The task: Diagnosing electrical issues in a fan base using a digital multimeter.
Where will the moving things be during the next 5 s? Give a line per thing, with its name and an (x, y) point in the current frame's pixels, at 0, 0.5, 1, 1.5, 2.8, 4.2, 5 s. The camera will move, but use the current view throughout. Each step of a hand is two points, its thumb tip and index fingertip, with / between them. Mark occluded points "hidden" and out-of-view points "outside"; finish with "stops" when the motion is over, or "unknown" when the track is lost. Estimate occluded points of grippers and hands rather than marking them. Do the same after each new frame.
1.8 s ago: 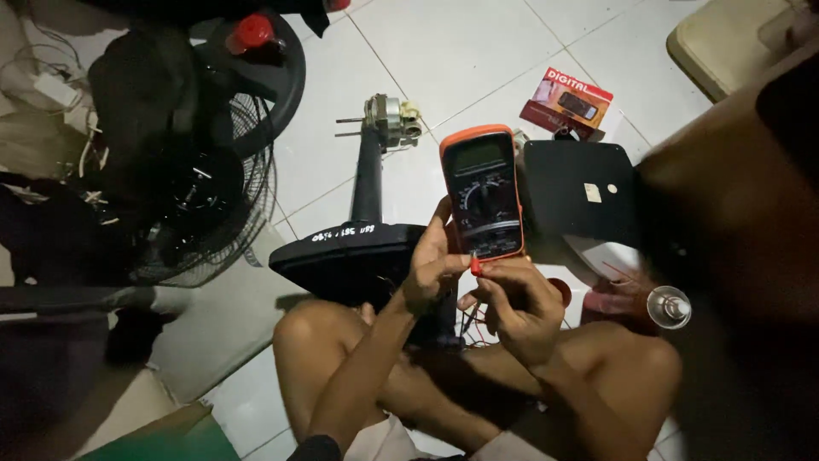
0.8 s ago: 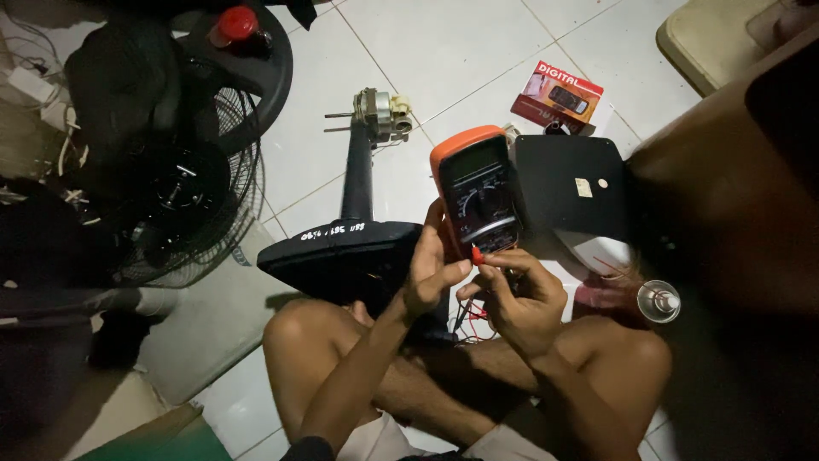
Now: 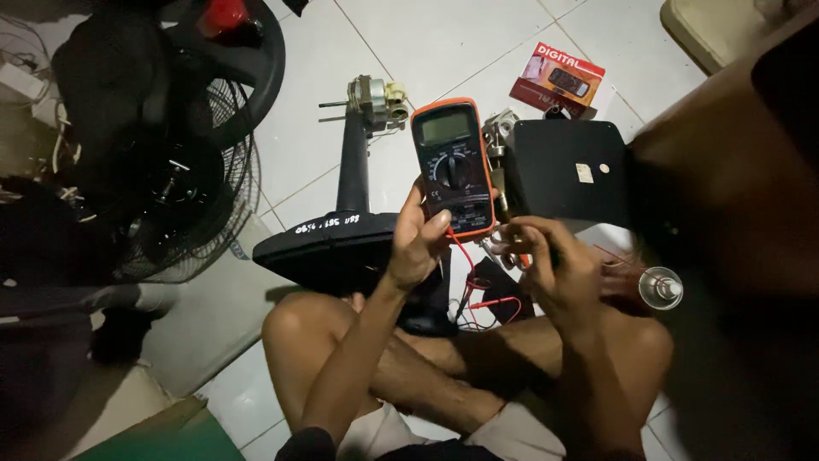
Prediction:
orange and black digital multimeter: (454, 169) (457, 172) (444, 166) (439, 173) (461, 174) (482, 188) (480, 190)
red test lead with probe: (490, 302) (490, 302) (468, 286) (492, 301) stops
left hand: (452, 219)/(449, 168) (445, 215)/(445, 172) (439, 222)/(429, 168) (455, 227)/(437, 174) (470, 229)/(432, 160) (473, 238)/(446, 170) (469, 235)/(447, 171)
right hand: (531, 228)/(514, 224) (537, 232)/(522, 229) (461, 270)/(461, 256) (483, 268)/(474, 259) (538, 239)/(522, 220) (505, 240)/(523, 217) (499, 232)/(497, 208)

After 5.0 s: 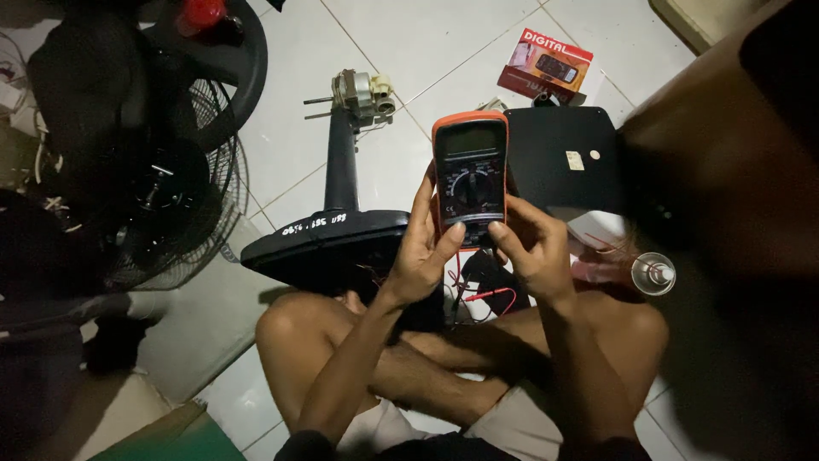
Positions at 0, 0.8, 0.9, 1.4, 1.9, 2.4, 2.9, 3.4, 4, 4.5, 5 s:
orange and black digital multimeter: (471, 182) (466, 189) (467, 191) (470, 197) (465, 199) (488, 207) (495, 203) (488, 204) (484, 209) stops
left hand: (461, 229)/(437, 164) (478, 248)/(437, 173) (479, 250)/(437, 174) (482, 252)/(442, 176) (454, 221)/(443, 178) (475, 226)/(471, 186) (467, 213)/(485, 186) (458, 212)/(475, 189) (460, 215)/(477, 191) (463, 216)/(479, 188) (472, 236)/(476, 184)
right hand: (492, 224)/(489, 199) (498, 233)/(490, 216) (497, 235)/(490, 219) (498, 236)/(489, 224) (500, 228)/(506, 206) (491, 228)/(498, 209) (491, 221)/(503, 202) (486, 221)/(494, 202) (482, 228)/(490, 210) stops

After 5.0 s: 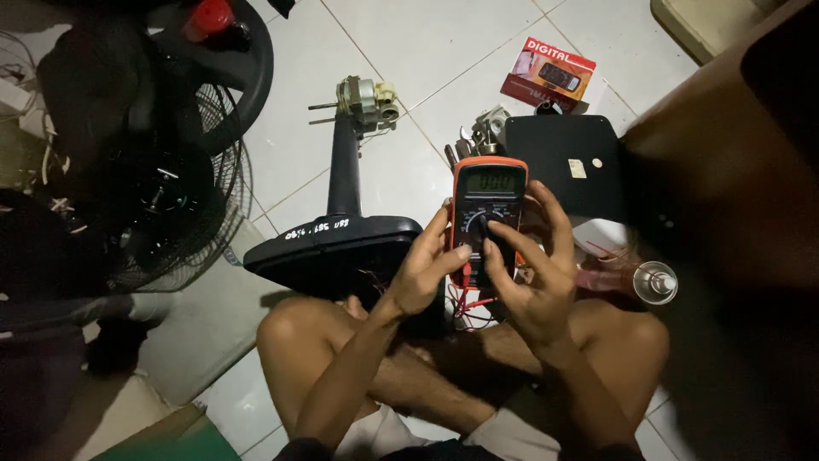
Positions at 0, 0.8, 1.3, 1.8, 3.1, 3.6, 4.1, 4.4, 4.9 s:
orange and black digital multimeter: (486, 223) (485, 228) (483, 228) (481, 229) (484, 234) (487, 229) (495, 237) (494, 258) (493, 270)
left hand: (470, 245)/(474, 194) (462, 255)/(476, 202) (459, 248)/(473, 201) (451, 247)/(470, 204) (445, 251)/(470, 210) (461, 244)/(475, 205) (465, 246)/(478, 215) (467, 250)/(486, 234) (471, 254)/(492, 247)
right hand: (489, 241)/(492, 224) (504, 249)/(490, 228) (499, 254)/(490, 238) (525, 246)/(517, 230) (531, 246)/(522, 234) (497, 251)/(504, 228) (496, 245)/(492, 237) (498, 265)/(487, 256) (498, 280)/(488, 268)

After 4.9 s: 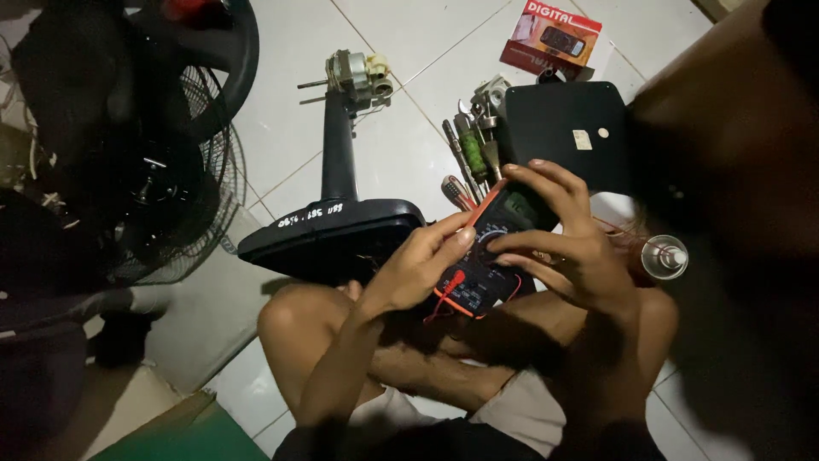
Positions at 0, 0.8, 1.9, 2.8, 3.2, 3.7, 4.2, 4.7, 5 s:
orange and black digital multimeter: (495, 248) (494, 263) (464, 197) (409, 179) (450, 201) (461, 222) (465, 234) (438, 211) (441, 209)
red test lead with probe: (440, 303) (440, 303) (440, 303) (440, 303) (449, 288) (456, 310) (508, 251) (537, 256) (525, 282)
black test lead with probe: hidden hidden (461, 287) (461, 287) (463, 291) (466, 296) (468, 300) (475, 281) (492, 260)
left hand: (471, 233)/(493, 224) (480, 243)/(489, 249) (453, 215)/(455, 180) (416, 197)/(408, 175) (446, 223)/(437, 189) (467, 260)/(452, 207) (476, 288)/(436, 212) (464, 262)/(465, 249) (476, 256)/(473, 234)
right hand: (501, 259)/(490, 247) (513, 272)/(494, 262) (496, 219)/(503, 175) (515, 253)/(510, 231) (479, 276)/(477, 266) (485, 260)/(477, 257) (478, 238)/(477, 222) (524, 217)/(531, 217) (512, 233)/(517, 227)

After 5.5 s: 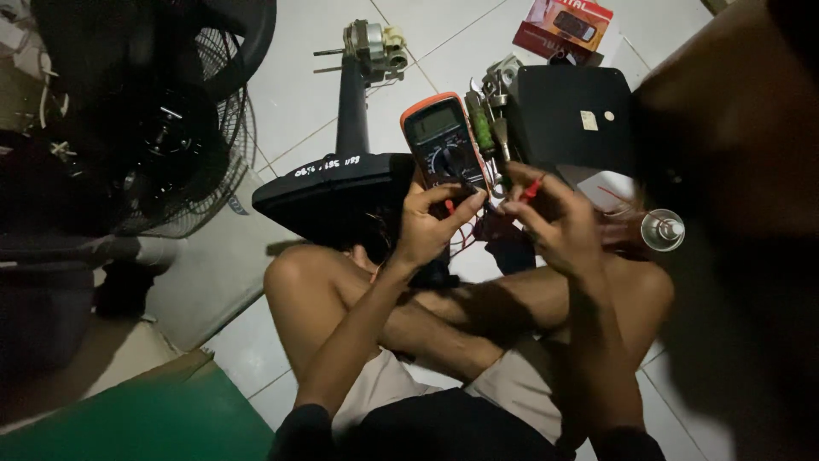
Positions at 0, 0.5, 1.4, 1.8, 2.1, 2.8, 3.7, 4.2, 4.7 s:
orange and black digital multimeter: (444, 151) (461, 160) (464, 167) (462, 165) (423, 139) (448, 144) (22, 194) (424, 152) hidden
red test lead with probe: (527, 195) (491, 174) (489, 174) (510, 174) (520, 212) (492, 228) (420, 247) (465, 315) (382, 178)
black test lead with probe: (494, 211) (470, 196) (464, 208) (462, 199) (444, 177) (476, 246) (386, 225) (465, 258) (387, 120)
left hand: (479, 203)/(471, 194) (477, 212)/(469, 206) (477, 218)/(470, 215) (476, 211)/(475, 208) (457, 187)/(462, 184) (481, 204)/(472, 187) (63, 203)/(28, 186) (452, 226)/(437, 151) outside
right hand: (507, 204)/(514, 170) (481, 202)/(480, 181) (492, 192)/(486, 185) (516, 189)/(504, 179) (559, 208)/(544, 198) (489, 216)/(503, 206) (740, 157)/(741, 169) (467, 248)/(474, 213) (476, 223)/(487, 226)

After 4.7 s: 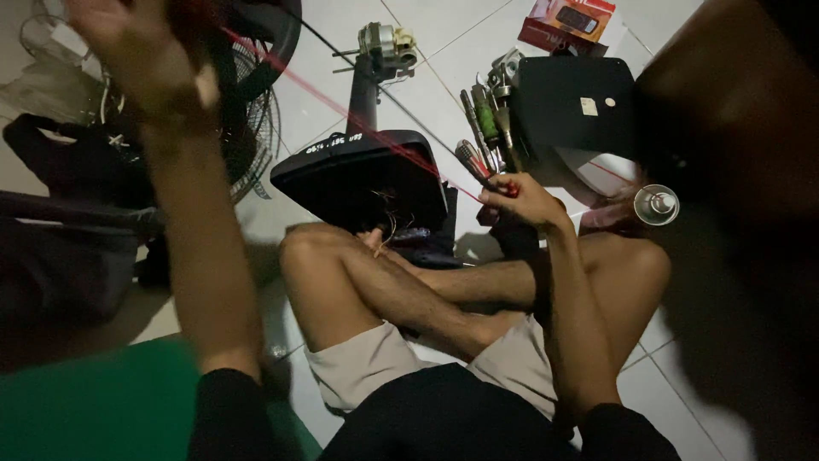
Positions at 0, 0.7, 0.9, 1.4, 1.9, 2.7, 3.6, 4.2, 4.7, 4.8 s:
orange and black digital multimeter: hidden hidden hidden hidden hidden (469, 116) (447, 138) (465, 131) (458, 137) (455, 136)
red test lead with probe: (377, 136) (418, 152) (413, 95) (445, 98) (430, 113) (580, 205) (508, 201) (488, 189) (469, 199) (467, 201)
black test lead with probe: (390, 97) (415, 97) (462, 105) (469, 80) (431, 99) (531, 251) (477, 235) (489, 214) hidden hidden
left hand: outside (241, 13)/outside (230, 43)/(183, 21) (272, 78)/(228, 51) (340, 25)/outside (483, 135)/(446, 116) (446, 157)/(429, 150) (456, 157)/(441, 144) (450, 161)/(436, 145) (448, 160)/(434, 146)
right hand: (478, 200)/(489, 203) (486, 168)/(492, 164) (487, 166)/(491, 158) (464, 177)/(472, 172) (527, 161)/(521, 168) (627, 254)/(608, 275) (534, 207)/(518, 226) (467, 123)/(471, 127) (455, 127)/(466, 112) (463, 125)/(477, 112)

